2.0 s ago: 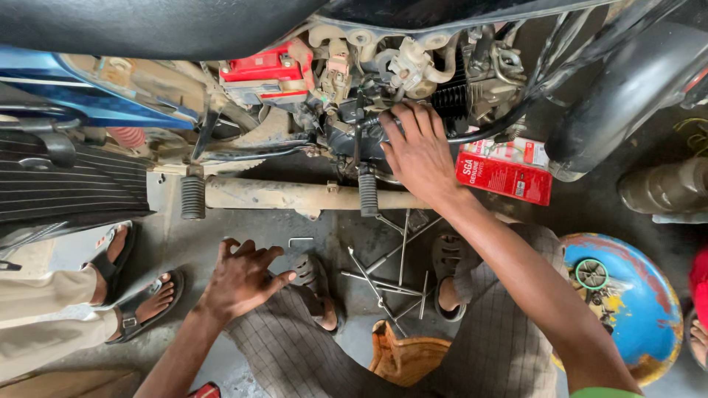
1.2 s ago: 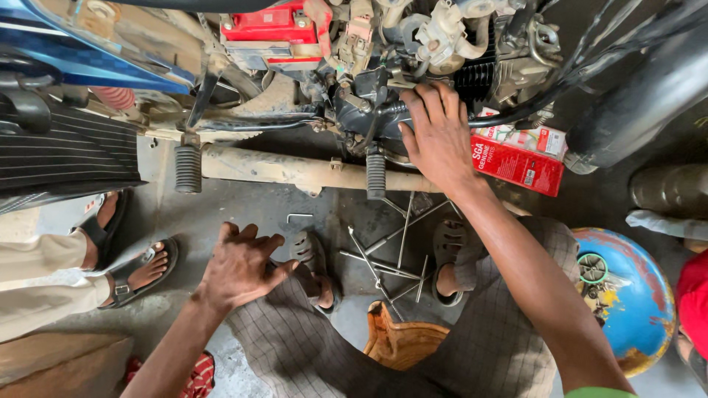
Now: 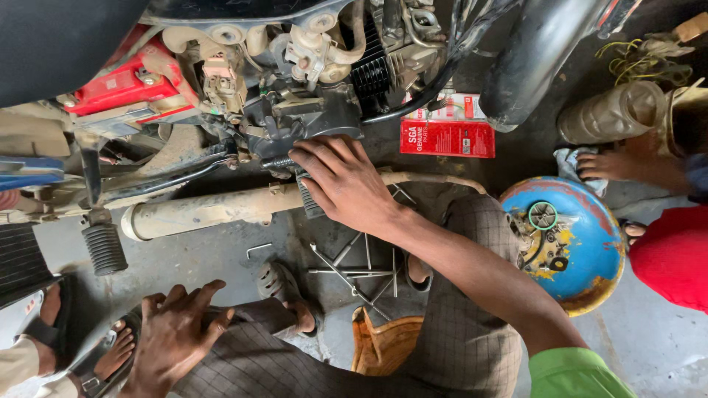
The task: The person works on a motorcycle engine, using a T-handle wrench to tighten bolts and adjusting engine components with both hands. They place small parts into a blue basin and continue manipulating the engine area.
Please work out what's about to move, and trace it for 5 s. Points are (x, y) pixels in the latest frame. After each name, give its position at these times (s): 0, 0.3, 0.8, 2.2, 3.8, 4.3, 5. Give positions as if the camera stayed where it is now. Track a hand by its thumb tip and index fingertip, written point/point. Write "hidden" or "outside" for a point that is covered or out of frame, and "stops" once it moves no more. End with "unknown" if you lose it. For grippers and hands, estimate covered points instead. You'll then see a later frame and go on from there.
kick-start lever with ribbed black grip: (281, 164) (280, 163) (282, 161) (279, 146) (293, 135) stops
left hand: (230, 313)/(221, 284) (229, 310)/(214, 287) (223, 306)/(213, 285) (227, 289)/(217, 267) unknown
right hand: (306, 183)/(295, 151) (308, 181)/(295, 151) (309, 178)/(296, 149) (293, 182)/(280, 157) (374, 79)/(374, 62) (360, 99)/(358, 77) (317, 146)/(309, 115)

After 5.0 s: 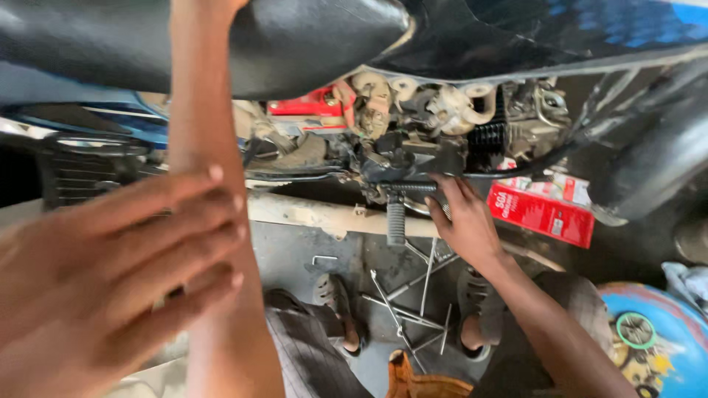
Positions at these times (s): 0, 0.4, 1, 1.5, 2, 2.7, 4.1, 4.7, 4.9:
kick-start lever with ribbed black grip: (413, 187) (399, 192) (390, 210) (381, 229) stops
grey clutch cable with metal end: hidden hidden hidden hidden (563, 132) (508, 165) (508, 146) stops
left hand: (200, 251)/(242, 217) (406, 164)/(394, 102) (425, 176)/(417, 173) (369, 224)/(381, 211) (364, 200)/(370, 196) (354, 187)/(356, 192) (408, 191)/(392, 190) (405, 196)/(399, 192) (406, 195)/(400, 192)
right hand: (431, 201)/(434, 174) (410, 207)/(411, 174) (422, 198)/(419, 185) (562, 110)/(567, 87) (566, 108)/(582, 99) (474, 160)/(509, 165) (429, 188)/(443, 165) (416, 193)/(425, 175) (418, 192)/(425, 176)

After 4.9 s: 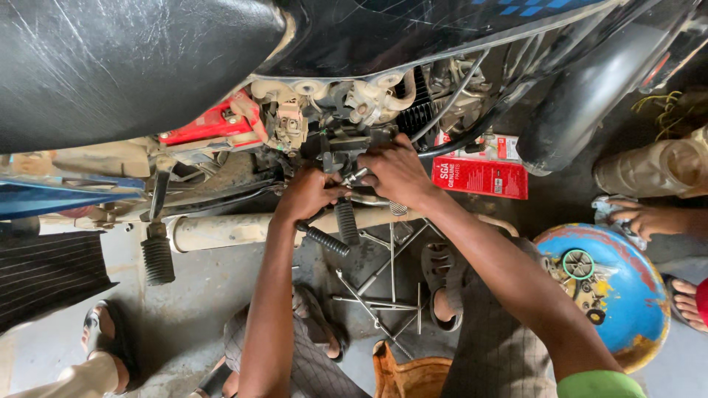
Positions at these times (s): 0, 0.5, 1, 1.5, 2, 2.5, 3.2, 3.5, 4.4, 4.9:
left hand: (348, 192)/(342, 189) (350, 194)/(342, 192) (352, 196)/(342, 193) (352, 196)/(344, 191) (353, 197)/(345, 191) (353, 197)/(344, 193) (357, 204)/(355, 195) (360, 207)/(360, 184) (361, 204)/(358, 191) (355, 210)/(359, 198)
right hand: (360, 187)/(362, 168) (363, 188)/(369, 175) (363, 191)/(369, 176) (363, 196)/(370, 176) (365, 190)/(369, 173) (365, 194)/(370, 175) (370, 193)/(372, 177) (367, 139)/(378, 137) (365, 124)/(371, 130) (369, 129)/(376, 138)

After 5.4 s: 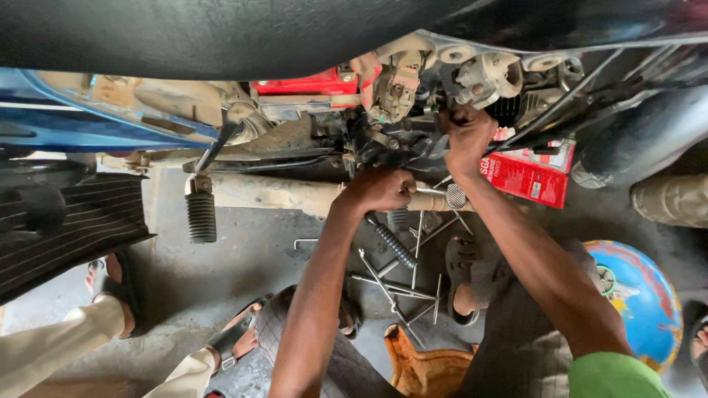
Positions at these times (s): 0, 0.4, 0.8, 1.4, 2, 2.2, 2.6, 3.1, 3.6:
left hand: (407, 202)/(410, 191) (405, 206)/(409, 193) (405, 211)/(412, 195) (406, 217)/(413, 198) (407, 214)/(414, 197) (407, 214)/(414, 197) (407, 205)/(414, 188) (406, 151)/(411, 138) (417, 165)/(414, 148)
right hand: (447, 110)/(452, 122) (450, 111)/(456, 121) (449, 113)/(455, 123) (450, 110)/(453, 116) (443, 105)/(454, 118) (452, 108)/(449, 113) (451, 105)/(448, 107) (454, 116)/(472, 117) (460, 123)/(483, 117)

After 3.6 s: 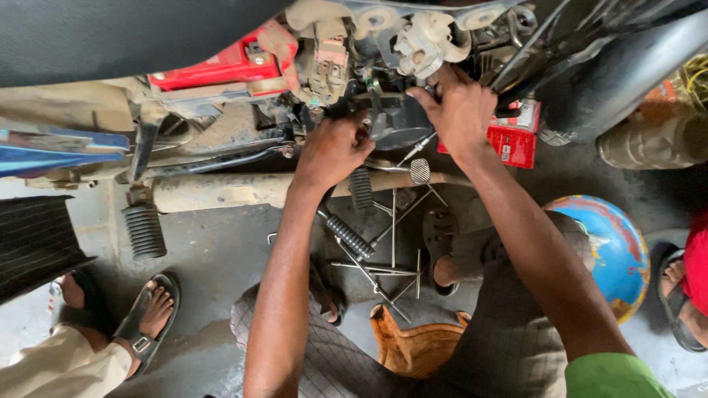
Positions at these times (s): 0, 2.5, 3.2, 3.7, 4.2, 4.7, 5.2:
steel T-handle socket wrench: (394, 229) (394, 229) (394, 229) (394, 229) (395, 226) (402, 230) (431, 288)
small metal bolt: hidden hidden hidden (371, 283) (385, 269) (406, 256) (425, 243)
left hand: (371, 143)/(366, 125) (321, 284)/(318, 272) (432, 266)/(444, 258) (372, 281)/(374, 276) (369, 273)/(383, 261) (395, 247)/(409, 257) (416, 241)/(428, 237)
right hand: (412, 93)/(434, 83) (587, 256)/(596, 256) (463, 298)/(455, 283) (390, 272)/(395, 267) (382, 242)/(395, 242) (397, 259)/(399, 252) (436, 277)/(419, 260)

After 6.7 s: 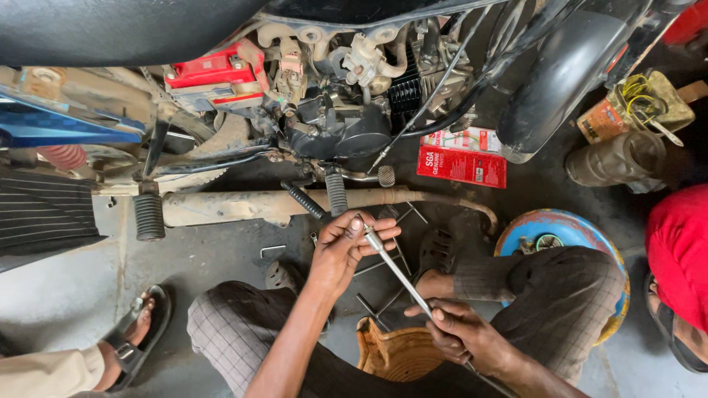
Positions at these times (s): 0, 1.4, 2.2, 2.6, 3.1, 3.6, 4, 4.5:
steel T-handle socket wrench: (416, 295) (377, 178) (376, 166) (379, 163) (371, 162) (375, 161) (380, 158) (379, 154)
left hand: (356, 218)/(372, 224) (369, 133)/(352, 105) (371, 122)/(354, 95) (372, 122)/(351, 97) (368, 128)/(355, 114) (375, 137)/(383, 142) (383, 132)/(381, 136) (383, 162)/(393, 158)
right hand: (437, 311)/(411, 312) (380, 176)/(362, 179) (376, 167)/(363, 169) (385, 162)/(365, 166) (371, 167)/(366, 173) (381, 157)/(370, 167) (405, 185)/(393, 198) (392, 185)/(385, 197)

